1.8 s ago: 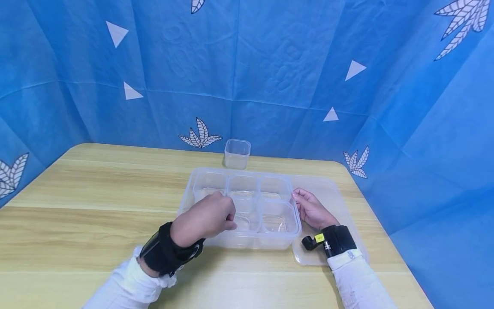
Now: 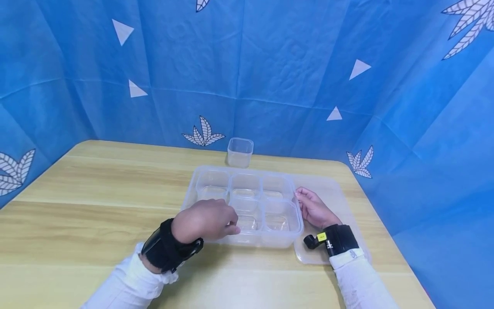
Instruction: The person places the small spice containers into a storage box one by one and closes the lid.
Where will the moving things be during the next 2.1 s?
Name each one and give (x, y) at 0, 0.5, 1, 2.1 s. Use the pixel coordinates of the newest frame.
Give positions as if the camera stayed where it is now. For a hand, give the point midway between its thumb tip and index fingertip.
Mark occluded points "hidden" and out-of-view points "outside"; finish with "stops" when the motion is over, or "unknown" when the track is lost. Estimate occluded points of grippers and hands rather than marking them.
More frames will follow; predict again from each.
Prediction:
left hand: (227, 235) (230, 229) (229, 184) (228, 163)
right hand: (289, 196) (290, 196) (289, 195) (302, 207)

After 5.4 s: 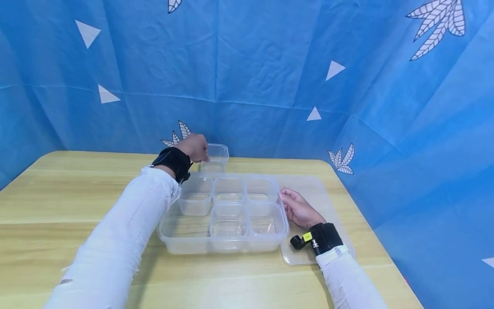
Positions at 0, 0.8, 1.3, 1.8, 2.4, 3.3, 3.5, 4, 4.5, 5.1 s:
small clear square container: (215, 159) (216, 157) (215, 153) (213, 151) (212, 151) (208, 157) (207, 158) (201, 165) (197, 173) (195, 185)
left hand: (200, 161) (201, 159) (200, 156) (197, 153) (195, 153) (189, 161) (187, 163) (181, 170) (176, 179) (172, 194)

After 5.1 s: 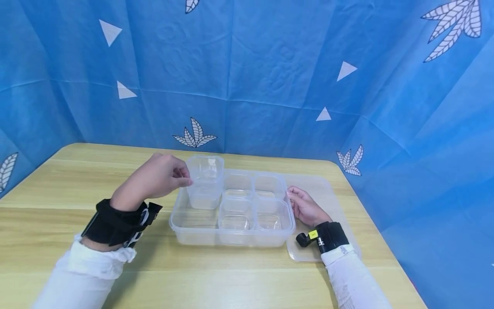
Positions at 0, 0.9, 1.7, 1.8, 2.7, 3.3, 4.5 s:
small clear square container: (205, 177) (201, 190) (201, 200) (202, 201) (201, 209) (200, 213) (201, 218)
left hand: (183, 184) (178, 198) (179, 205) (180, 206) (182, 212) (181, 217) (181, 224)

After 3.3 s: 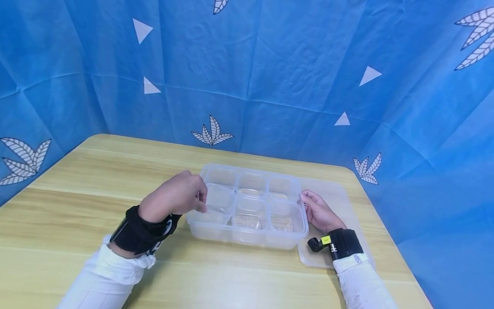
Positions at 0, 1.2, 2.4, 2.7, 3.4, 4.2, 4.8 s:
left hand: (197, 211) (196, 216) (201, 211) (201, 210) (212, 203) (321, 243) (328, 229)
right hand: (295, 198) (295, 198) (296, 198) (295, 198) (295, 198) (306, 189) (348, 202)

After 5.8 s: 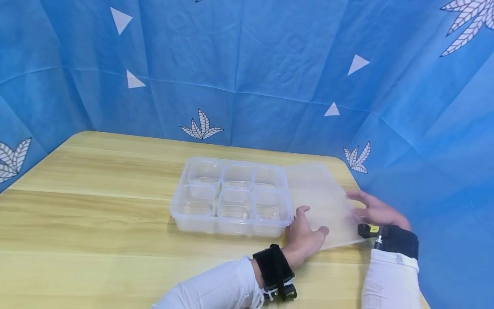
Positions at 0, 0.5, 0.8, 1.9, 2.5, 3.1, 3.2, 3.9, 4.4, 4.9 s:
translucent rectangular box lid: (322, 205) (326, 201) (331, 193) (332, 167) (325, 170) (311, 167) (309, 166) (279, 161) (278, 160) (276, 156)
left hand: (314, 219) (316, 215) (322, 215) (321, 200) (312, 188) (294, 180) (292, 179) (261, 183) (261, 190) (248, 180)
right hand: (343, 204) (354, 200) (362, 195) (360, 177) (351, 174) (337, 169) (336, 168) (310, 160) (311, 156) (314, 144)

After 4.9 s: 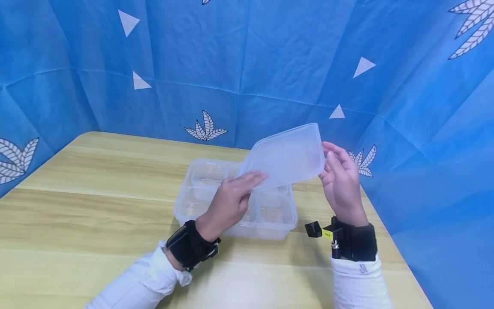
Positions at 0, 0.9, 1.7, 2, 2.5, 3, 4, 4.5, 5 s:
translucent rectangular box lid: (281, 159) (271, 135) (260, 145) (257, 155) (252, 168) (244, 179) (249, 184) stops
left hand: (252, 182) (231, 157) (211, 154) (207, 160) (197, 162) (190, 173) (194, 178) stops
right hand: (320, 147) (320, 154) (319, 152) (310, 155) (297, 169) (291, 180) stops

